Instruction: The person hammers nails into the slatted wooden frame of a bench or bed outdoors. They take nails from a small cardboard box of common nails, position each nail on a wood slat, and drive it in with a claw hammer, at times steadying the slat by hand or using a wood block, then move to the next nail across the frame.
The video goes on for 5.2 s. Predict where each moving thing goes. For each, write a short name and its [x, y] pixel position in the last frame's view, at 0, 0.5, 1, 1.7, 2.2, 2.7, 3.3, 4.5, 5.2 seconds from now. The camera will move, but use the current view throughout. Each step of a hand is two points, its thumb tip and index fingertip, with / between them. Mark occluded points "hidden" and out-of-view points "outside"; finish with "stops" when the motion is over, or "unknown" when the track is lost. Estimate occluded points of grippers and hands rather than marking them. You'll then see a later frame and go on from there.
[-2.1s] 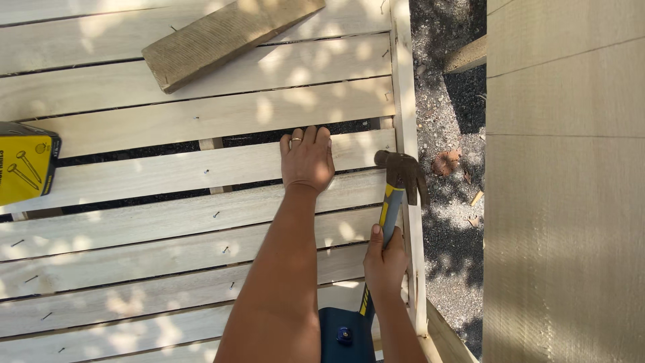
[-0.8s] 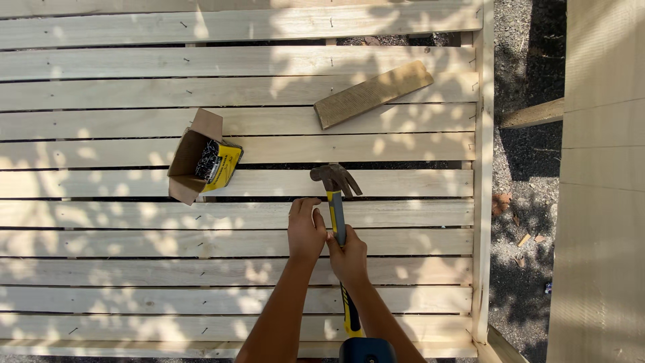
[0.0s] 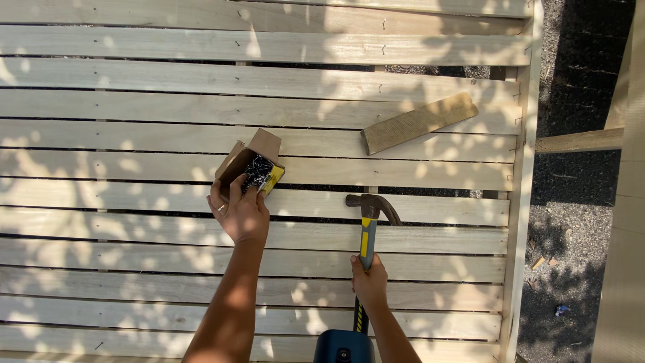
claw hammer with yellow and grey handle: [367, 245] [417, 251] [421, 241] [428, 229] [435, 236] [435, 235] [511, 250] [493, 243] [473, 264]
yellow cardboard box of nails: [252, 169] [300, 189] [329, 232] [322, 239] stops
wedge-shaped wood block: [418, 123] [418, 123] [418, 123] [406, 145] [402, 181] [432, 170] [474, 173] [450, 165] [454, 161]
left hand: [261, 194]/[258, 192] [302, 219]/[301, 215] [343, 244]/[332, 229] [373, 192]/[356, 159] [379, 207]/[355, 204] [406, 165]/[377, 180] [464, 181]/[460, 163] [443, 172]/[436, 155] [441, 170]/[434, 154]
right hand: [353, 255]/[356, 262] [402, 257]/[402, 266] [410, 249]/[413, 261] [417, 229]/[423, 252] [425, 235]/[427, 254] [427, 236]/[426, 254] [499, 259]/[502, 264] [485, 249]/[488, 257] [464, 271]/[462, 284]

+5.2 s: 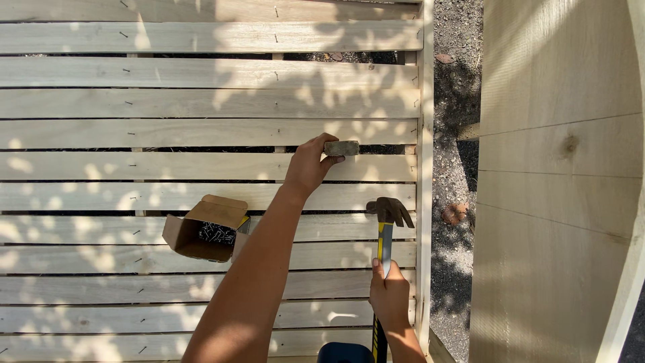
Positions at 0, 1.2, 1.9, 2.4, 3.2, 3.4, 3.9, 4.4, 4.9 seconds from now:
claw hammer with yellow and grey handle: [385, 252] [381, 233] [390, 252] [385, 244] [383, 245] [364, 228] [368, 237] [370, 240] [386, 247]
wedge-shaped wood block: [342, 148] [345, 145] [344, 150] [343, 162] [340, 159] [334, 159] [339, 159] stops
left hand: [343, 158]/[336, 143] [346, 155]/[339, 142] [346, 160]/[339, 144] [336, 173]/[338, 153] stops
right hand: [375, 259]/[376, 272] [372, 239]/[376, 250] [382, 256]/[383, 270] [376, 250]/[376, 264] [372, 257]/[379, 257] [356, 243]/[364, 247] [358, 249]/[364, 256] [358, 248]/[367, 249] [374, 258]/[377, 260]

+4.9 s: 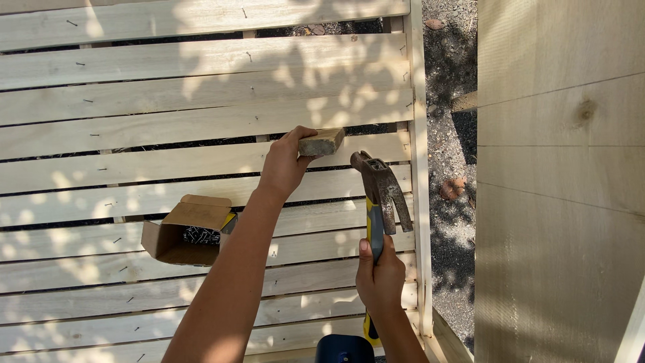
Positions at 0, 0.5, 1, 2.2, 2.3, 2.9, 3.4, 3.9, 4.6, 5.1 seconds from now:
claw hammer with yellow and grey handle: [375, 230] [416, 199] [409, 194] [414, 189] [423, 185] [429, 191] [414, 187] [421, 182] [417, 183] [410, 244]
wedge-shaped wood block: [321, 142] [319, 141] [320, 141] [321, 142] [322, 142] [321, 142] [321, 141] [320, 142] [324, 148] [322, 173]
left hand: [316, 155]/[313, 134] [313, 156]/[312, 135] [313, 153]/[312, 132] [317, 154]/[314, 133] [318, 153]/[313, 133] [318, 156]/[314, 134] [319, 155]/[315, 134] [318, 157]/[314, 135] [318, 162]/[315, 138] [308, 195]/[303, 172]
right hand: [363, 243]/[367, 244] [402, 202]/[405, 213] [401, 197]/[405, 207] [403, 193]/[406, 207] [411, 193]/[413, 203] [414, 195]/[414, 203] [404, 191]/[408, 202] [410, 187]/[409, 200] [408, 186]/[404, 201] [403, 245]/[394, 258]

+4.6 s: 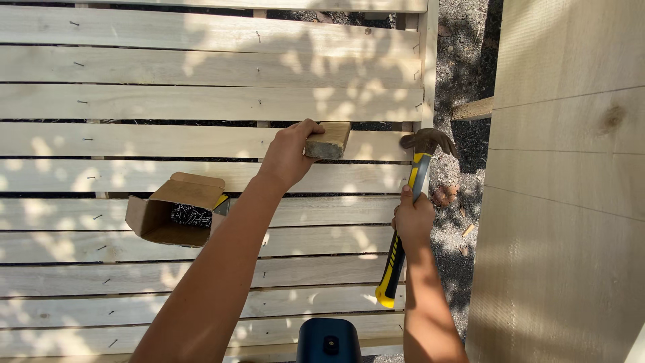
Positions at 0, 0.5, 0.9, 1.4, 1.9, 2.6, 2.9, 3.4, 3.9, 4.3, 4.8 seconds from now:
claw hammer with yellow and grey handle: [414, 186] [403, 246] [384, 274] [387, 269] [345, 241] [330, 216] [340, 209] [343, 213] [343, 203] [352, 217] [379, 217]
wedge-shaped wood block: [328, 140] [326, 165] [329, 217] [320, 213] [320, 213] [320, 213] [320, 213] [320, 213] [320, 213] [320, 213] [339, 232]
left hand: [319, 154]/[318, 130] [308, 187]/[304, 162] [308, 183]/[293, 179] [370, 209]/[371, 175] [326, 196]/[327, 177] [266, 209]/[258, 188] [270, 202]/[263, 177] [278, 189]/[277, 158] [275, 196]/[285, 161] [283, 194]/[283, 162] [338, 213]/[307, 192]
right hand: [405, 188]/[400, 203] [396, 247]/[385, 259] [371, 275]/[363, 288] [370, 269]/[369, 273] [331, 246]/[330, 259] [312, 245]/[334, 231] [326, 241]/[337, 230] [333, 238]/[342, 232] [334, 217]/[347, 219] [341, 226]/[350, 235] [368, 223]/[369, 234]

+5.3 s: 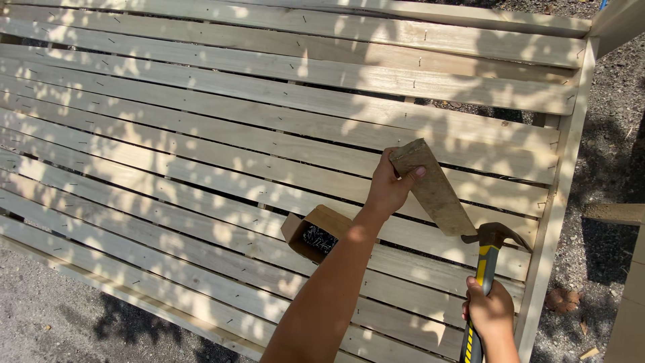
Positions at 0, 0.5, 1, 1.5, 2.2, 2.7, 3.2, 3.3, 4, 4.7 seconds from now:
claw hammer with yellow and grey handle: [485, 274] [480, 305] [473, 310] [486, 257] [474, 257] [481, 255] [483, 263] [483, 266] [532, 270] [573, 284]
wedge-shaped wood block: [431, 188] [430, 173] [465, 214] [456, 194] [471, 193] [433, 185] [424, 234] stops
left hand: [427, 166]/[412, 151] [425, 176]/[410, 161] [457, 219]/[451, 203] [442, 199]/[429, 181] [464, 198]/[453, 181] [390, 149]/[368, 137] [440, 225]/[458, 199] [444, 243]/[459, 208] [438, 234]/[457, 209] [440, 237]/[461, 209]
right hand: [470, 278]/[470, 292] [465, 303]/[465, 315] [459, 311]/[459, 319] [476, 253]/[477, 266] [464, 259]/[470, 270] [470, 259]/[479, 269] [472, 267]/[483, 276] [474, 271]/[481, 282] [521, 267]/[524, 275] [549, 275]/[548, 281]

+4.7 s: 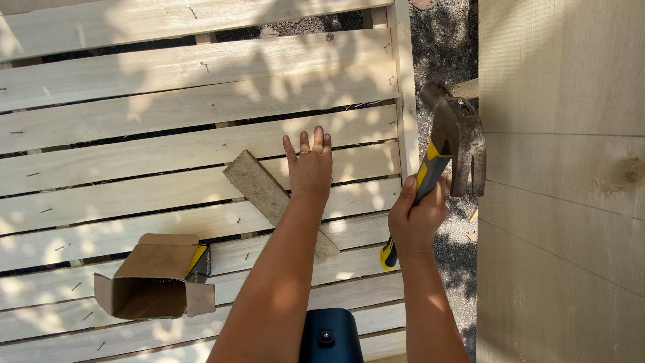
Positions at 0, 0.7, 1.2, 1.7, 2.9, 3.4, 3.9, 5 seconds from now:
claw hammer with yellow and grey handle: [429, 175] [428, 166] [430, 170] [403, 173] [403, 169] [400, 160] [387, 164] [438, 333]
left hand: [317, 172]/[326, 135] [316, 170]/[326, 135] [317, 171]/[328, 136] [318, 167]/[329, 131] [316, 169]/[331, 133] [323, 168]/[324, 126] [302, 192]/[245, 166] [327, 250]/[278, 183]
right hand: [409, 177]/[411, 180] [410, 175]/[411, 184] [408, 175]/[408, 183] [398, 171]/[403, 181] [396, 172]/[400, 182] [387, 162]/[399, 163] [373, 170]/[388, 169] [393, 362]/[400, 334]

